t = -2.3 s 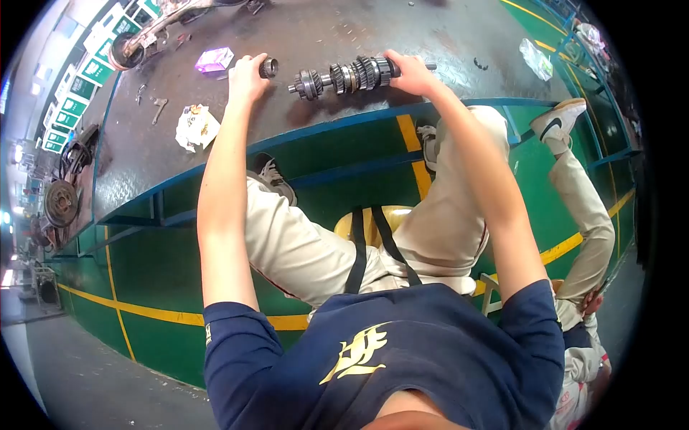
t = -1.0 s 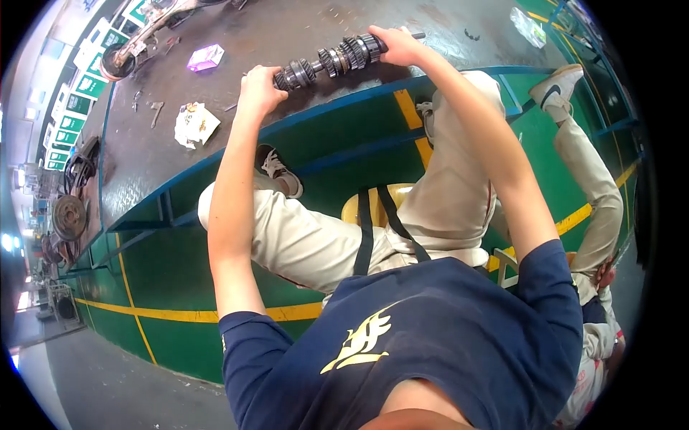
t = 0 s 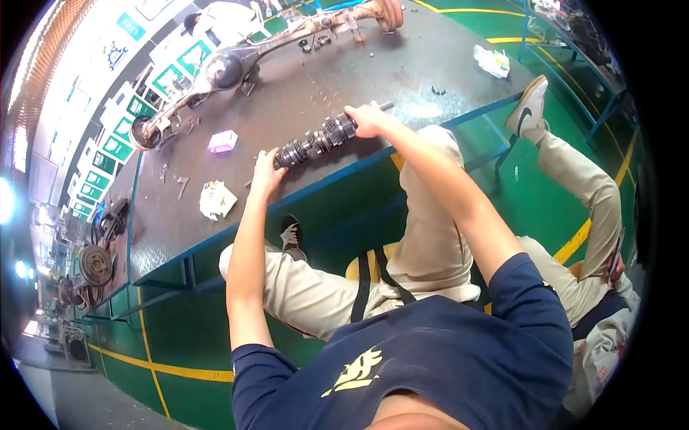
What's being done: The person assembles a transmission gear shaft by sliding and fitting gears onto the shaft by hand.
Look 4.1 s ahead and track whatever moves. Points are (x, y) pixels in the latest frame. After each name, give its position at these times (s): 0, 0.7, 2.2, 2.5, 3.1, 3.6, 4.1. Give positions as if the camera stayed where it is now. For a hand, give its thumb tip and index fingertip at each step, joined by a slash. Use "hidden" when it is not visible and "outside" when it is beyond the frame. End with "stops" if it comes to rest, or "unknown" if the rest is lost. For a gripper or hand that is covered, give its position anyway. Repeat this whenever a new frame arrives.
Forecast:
long transmission shaft with stacked gears: (333, 132) (334, 133) (336, 137) (337, 138) (326, 138) (318, 139) (317, 138)
left hand: (285, 170)/(277, 150) (285, 170)/(278, 146) (297, 167)/(281, 147) (303, 159)/(283, 147) (315, 147)/(279, 144) (310, 149)/(279, 144) (306, 143)/(280, 144)
right hand: (359, 129)/(348, 115) (359, 130)/(347, 115) (359, 139)/(342, 118) (361, 143)/(343, 119) (335, 147)/(330, 118) (325, 147)/(324, 122) (327, 151)/(317, 129)

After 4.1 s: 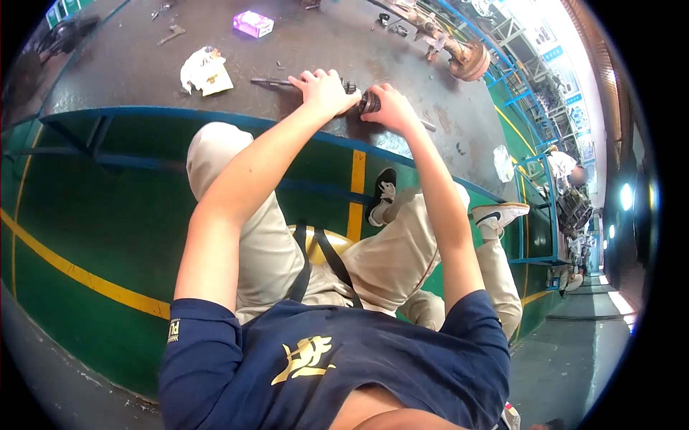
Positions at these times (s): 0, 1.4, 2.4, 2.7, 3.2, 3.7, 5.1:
long transmission shaft with stacked gears: (366, 101) (372, 104) (375, 111) (382, 114) (378, 114) stops
short input shaft with gear end: (290, 84) (292, 84) (295, 87) (299, 86) (297, 87) (296, 84) (304, 84)
left hand: (356, 96)/(326, 74) (338, 109)/(327, 79) (359, 102)/(327, 77) (361, 100)/(331, 78) (360, 99)/(331, 78) (353, 109)/(332, 81) (333, 110)/(348, 82)
right hand: (365, 119)/(370, 94) (358, 111)/(358, 87) (357, 127)/(362, 98) (380, 138)/(394, 102) (377, 128)/(381, 108) (361, 123)/(372, 108) (364, 121)/(371, 105)

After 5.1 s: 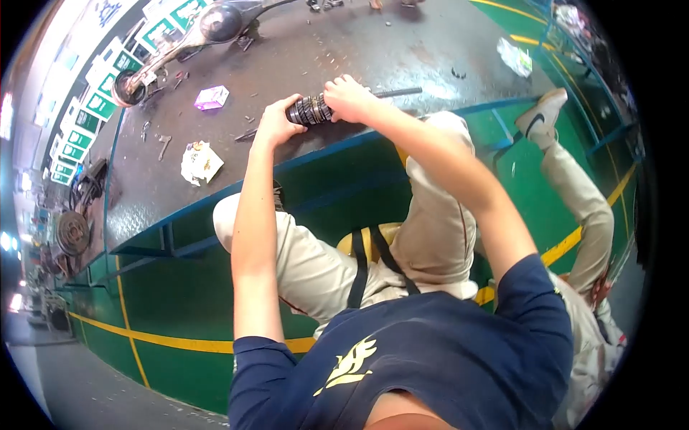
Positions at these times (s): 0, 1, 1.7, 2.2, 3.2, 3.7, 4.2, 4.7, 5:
long transmission shaft with stacked gears: (339, 103) (343, 100) (358, 98) (349, 94) (347, 104) (350, 101) (348, 102) (343, 98) (349, 98)
left hand: (303, 130)/(298, 98) (332, 115)/(321, 79) (336, 119)/(330, 95) (334, 113)/(323, 90) (334, 129)/(318, 87) (353, 119)/(340, 82) (358, 113)/(350, 84) (355, 111)/(343, 84) (353, 111)/(346, 87)
right hand: (337, 118)/(332, 100) (354, 115)/(347, 89) (367, 103)/(363, 74) (360, 112)/(350, 82) (358, 114)/(349, 90) (355, 113)/(352, 86) (425, 154)/(429, 149) (359, 106)/(359, 76) (371, 108)/(354, 80)

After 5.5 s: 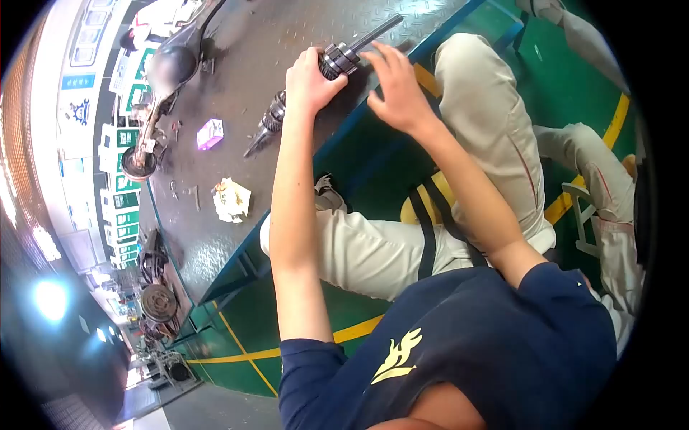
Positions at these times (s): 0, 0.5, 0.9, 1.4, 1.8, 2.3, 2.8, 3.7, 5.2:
long transmission shaft with stacked gears: (329, 64) (322, 64) (326, 61) (330, 67) (315, 75) (312, 72) (319, 67) stops
short input shaft with gear end: (264, 130) (267, 128) (266, 123) (263, 106) (257, 128) (257, 129) (256, 127) (258, 115) (255, 127)
left hand: (343, 75)/(322, 53) (340, 69)/(321, 50) (339, 71)/(322, 53) (303, 102)/(273, 69) (290, 113)/(274, 82) (311, 110)/(280, 86) (320, 89)/(301, 64) (312, 92)/(297, 67) (267, 126)/(264, 118)
right hand: (368, 88)/(357, 49) (350, 68)/(335, 51) (350, 58)/(331, 39) (352, 73)/(327, 45) (343, 67)/(327, 51) (342, 65)/(320, 52) (336, 63)/(324, 51) (333, 57)/(322, 52) (341, 62)/(329, 50)

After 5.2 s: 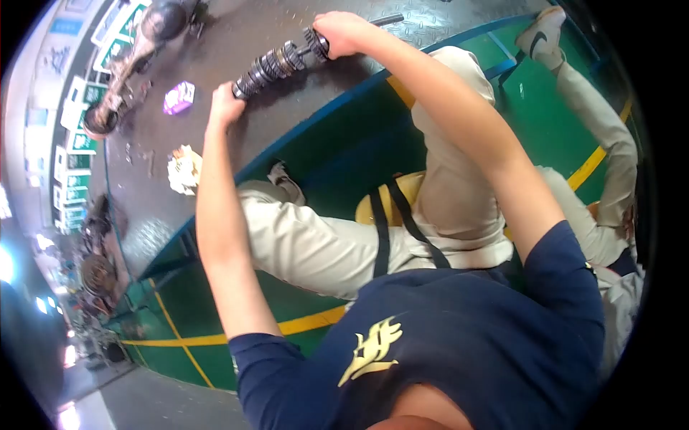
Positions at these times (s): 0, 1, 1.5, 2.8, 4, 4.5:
long transmission shaft with stacked gears: (307, 47) (317, 44) (317, 45) (325, 43) stops
short input shaft with gear end: (228, 97) (239, 91) (242, 91) stops
left hand: (241, 98)/(240, 90) (249, 87)/(249, 81) (252, 89)/(251, 87) (251, 89)/(254, 85) (252, 85)/(253, 77) (250, 87)/(252, 78)
right hand: (334, 50)/(326, 36) (337, 47)/(325, 31) (339, 48)/(324, 35) (360, 44)/(327, 19) (348, 38)/(341, 23) (354, 47)/(340, 22)

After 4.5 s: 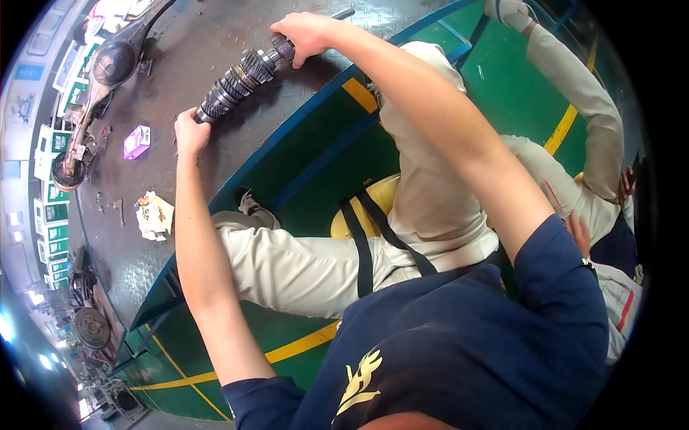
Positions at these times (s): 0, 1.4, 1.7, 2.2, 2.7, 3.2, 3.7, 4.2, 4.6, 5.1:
long transmission shaft with stacked gears: (269, 58) (272, 82) (270, 80) (274, 77) (268, 84) (265, 81) (268, 79) stops
left hand: (201, 122)/(202, 112) (193, 129)/(196, 115) (194, 127)/(197, 116) (210, 114)/(203, 78) (267, 97)/(251, 63) (270, 90)/(262, 68) (268, 87)/(264, 77) (269, 82)/(255, 66) (269, 84)/(255, 64) (265, 87)/(257, 69)
right hand: (299, 62)/(281, 39) (296, 96)/(290, 65) (294, 94)/(288, 62) (296, 90)/(279, 56) (292, 95)/(281, 60) (292, 94)/(278, 56) (294, 94)/(280, 61) (292, 85)/(268, 56) (290, 89)/(271, 54) (297, 83)/(278, 49)

